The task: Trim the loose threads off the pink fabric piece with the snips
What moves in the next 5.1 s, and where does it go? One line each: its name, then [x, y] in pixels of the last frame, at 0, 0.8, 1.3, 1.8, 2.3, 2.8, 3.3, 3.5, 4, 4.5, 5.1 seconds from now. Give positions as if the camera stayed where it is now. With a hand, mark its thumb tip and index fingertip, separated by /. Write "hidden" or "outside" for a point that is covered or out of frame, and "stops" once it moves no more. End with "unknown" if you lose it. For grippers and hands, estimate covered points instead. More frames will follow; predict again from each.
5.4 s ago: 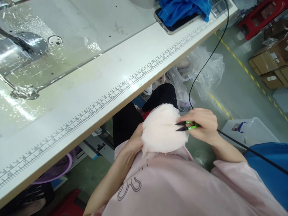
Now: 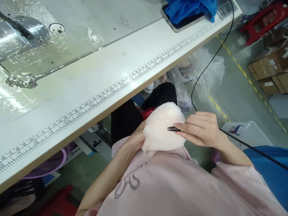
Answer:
green and black thread snips: [180, 130] [179, 130] [178, 132] [176, 130] [182, 130] [181, 129] [178, 129] [179, 129] [182, 128] [177, 127] [185, 123]
left hand: [161, 134]/[159, 123] [163, 133]/[165, 120] [165, 132]/[163, 122] [164, 131]/[163, 120] [163, 129]/[163, 119] [163, 129]/[163, 119] [164, 127]/[163, 118] [164, 126]/[163, 118] [164, 128]/[163, 118] [165, 130]/[165, 118] [165, 127]/[164, 117]
right hand: [177, 133]/[177, 127] [177, 132]/[176, 127] [176, 135]/[175, 129] [173, 133]/[172, 127] [178, 132]/[178, 125] [177, 133]/[177, 126] [174, 132]/[173, 126] [175, 132]/[175, 125] [177, 131]/[176, 126] [173, 129]/[173, 122] [178, 124]/[178, 118]

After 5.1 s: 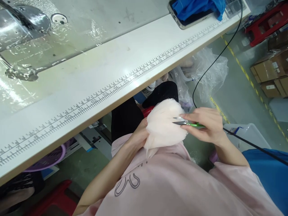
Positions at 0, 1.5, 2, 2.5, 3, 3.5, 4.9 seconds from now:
green and black thread snips: [188, 123] [179, 126] [181, 130] [183, 123] [183, 131] [178, 130] [182, 102]
left hand: [167, 126]/[166, 116] [168, 129]/[167, 118] [167, 128]/[166, 118] [166, 131]/[165, 119] [166, 129]/[166, 119] [167, 129]/[167, 117] [166, 133]/[166, 121]
right hand: [181, 124]/[181, 117] [176, 127]/[177, 123] [178, 132]/[178, 126] [179, 125]/[180, 119] [179, 133]/[180, 127] [175, 132]/[176, 127] [175, 105]/[177, 107]

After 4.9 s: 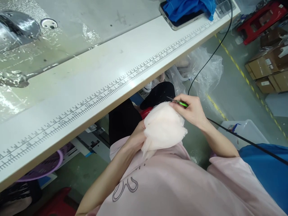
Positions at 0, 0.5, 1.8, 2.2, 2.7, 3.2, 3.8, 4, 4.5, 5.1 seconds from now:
green and black thread snips: [178, 102] [180, 124] [177, 126] [176, 126] [177, 125] [174, 129] [176, 137] [178, 125] [174, 128] [174, 128]
left hand: [163, 134]/[164, 122] [162, 129]/[160, 118] [164, 127]/[163, 121] [163, 129]/[164, 121] [165, 132]/[164, 122] [164, 127]/[163, 119] stops
right hand: [171, 105]/[173, 107] [177, 127]/[173, 117] [174, 127]/[171, 119] [173, 126]/[170, 119] [175, 127]/[172, 121] [172, 130]/[168, 122] [173, 138]/[167, 128] [176, 129]/[171, 121] [172, 130]/[168, 122] [172, 131]/[168, 122]

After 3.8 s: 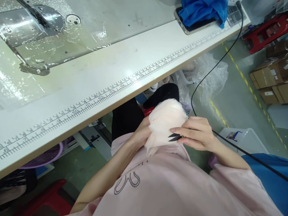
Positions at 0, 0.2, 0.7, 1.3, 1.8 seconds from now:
green and black thread snips: [180, 137] [184, 125] [179, 128] [179, 128] [176, 128]
right hand: [178, 138]/[172, 127] [181, 129]/[177, 121] [177, 130]/[174, 121] [177, 130]/[174, 121] [174, 130]/[171, 121]

